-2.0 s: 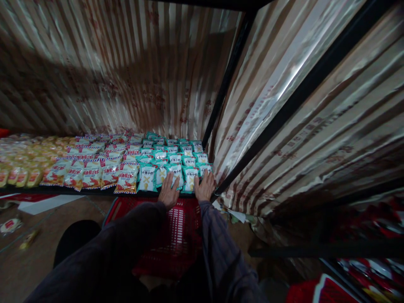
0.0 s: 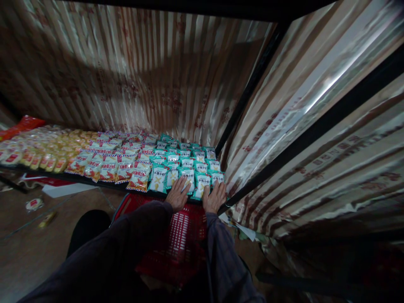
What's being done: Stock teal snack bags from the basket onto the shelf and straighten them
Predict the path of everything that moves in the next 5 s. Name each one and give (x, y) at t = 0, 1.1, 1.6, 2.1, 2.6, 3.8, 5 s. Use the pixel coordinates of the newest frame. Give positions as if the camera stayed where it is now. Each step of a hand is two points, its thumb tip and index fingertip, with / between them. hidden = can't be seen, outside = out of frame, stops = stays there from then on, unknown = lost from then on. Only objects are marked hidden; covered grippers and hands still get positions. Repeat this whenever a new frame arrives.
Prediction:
left hand: (186, 196)/(191, 185) (141, 188)/(143, 177) (143, 187)/(143, 175) (155, 197)/(161, 186) (155, 195)/(161, 184) (156, 194)/(163, 183) (155, 198)/(164, 186)
right hand: (208, 187)/(217, 181) (184, 190)/(188, 182) (184, 190)/(188, 182) (193, 191)/(198, 183) (196, 192)/(202, 184) (196, 189)/(203, 181) (195, 197)/(204, 188)

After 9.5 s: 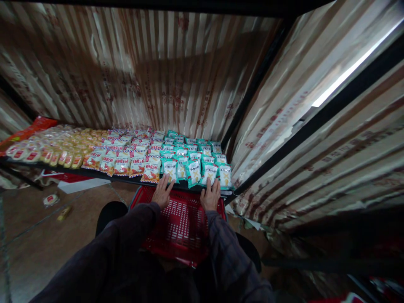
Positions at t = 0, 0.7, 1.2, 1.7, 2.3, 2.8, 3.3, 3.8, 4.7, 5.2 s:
left hand: (166, 194)/(175, 180) (167, 193)/(175, 179) (187, 188)/(191, 177) (194, 182)/(192, 170) (188, 182)/(190, 170) (184, 179)/(188, 168) (190, 181)/(193, 171) (200, 186)/(202, 176) (181, 178)/(180, 167) (176, 174)/(177, 165)
right hand: (205, 190)/(209, 178) (204, 187)/(210, 177) (205, 187)/(210, 177) (206, 186)/(211, 178) (208, 185)/(213, 176) (208, 185)/(213, 176) (209, 184)/(213, 175) (217, 178)/(223, 171) (210, 175)/(220, 168) (210, 175)/(219, 168)

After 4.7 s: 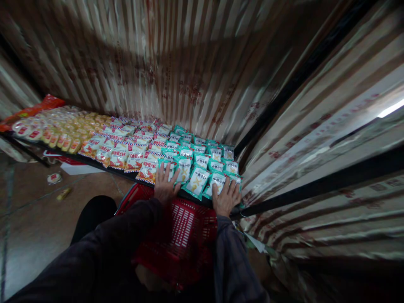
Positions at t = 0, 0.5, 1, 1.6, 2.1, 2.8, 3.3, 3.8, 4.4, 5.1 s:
left hand: (180, 183)/(180, 170) (175, 177)/(177, 167) (176, 179)/(178, 169) (182, 180)/(186, 169) (182, 179)/(185, 170) (180, 178)/(184, 169) (181, 178)/(185, 169) (189, 183)/(196, 173) (190, 185)/(195, 174) unknown
right hand: (215, 185)/(229, 179) (215, 185)/(228, 179) (211, 187)/(222, 179) (192, 183)/(200, 171) (195, 183)/(203, 172) (188, 190)/(191, 180) (194, 186)/(196, 175) (202, 186)/(209, 176) (207, 182)/(213, 173) (203, 180)/(213, 170)

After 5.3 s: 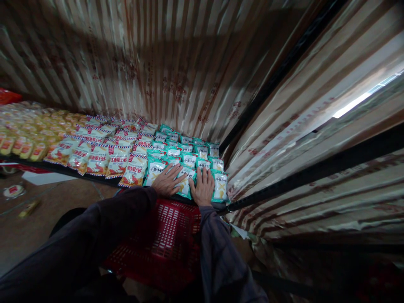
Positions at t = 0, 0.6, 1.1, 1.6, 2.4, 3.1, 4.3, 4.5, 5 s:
left hand: (180, 188)/(187, 175) (183, 191)/(191, 179) (185, 192)/(192, 179) (189, 196)/(196, 183) (189, 196)/(194, 182) (158, 181)/(160, 169) (168, 191)/(171, 178) (171, 198)/(176, 186) (188, 199)/(193, 185)
right hand: (190, 179)/(198, 168) (204, 177)/(211, 168) (208, 174)/(214, 167) (200, 167)/(202, 162) (213, 171)/(217, 165) (194, 182)/(200, 173) (207, 191)/(217, 184) (213, 191)/(221, 184) (215, 186)/(224, 177)

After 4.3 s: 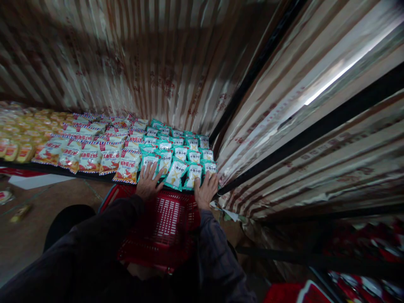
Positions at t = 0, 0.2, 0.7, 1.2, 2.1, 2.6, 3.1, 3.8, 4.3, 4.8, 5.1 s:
left hand: (162, 181)/(164, 169) (166, 188)/(170, 177) (182, 187)/(186, 174) (181, 185)/(184, 173) (157, 179)/(153, 168) (155, 173)/(149, 161) (155, 176)/(154, 164) (166, 184)/(170, 173) (178, 184)/(183, 174) (178, 183)/(183, 173) (184, 187)/(192, 179)
right hand: (198, 179)/(208, 172) (204, 178)/(211, 172) (206, 174)/(214, 166) (208, 173)/(214, 166) (169, 184)/(173, 172) (174, 177)/(175, 165) (173, 178)/(176, 166) (187, 180)/(196, 171) (189, 175)/(196, 166) (189, 176)/(194, 167) (204, 177)/(212, 169)

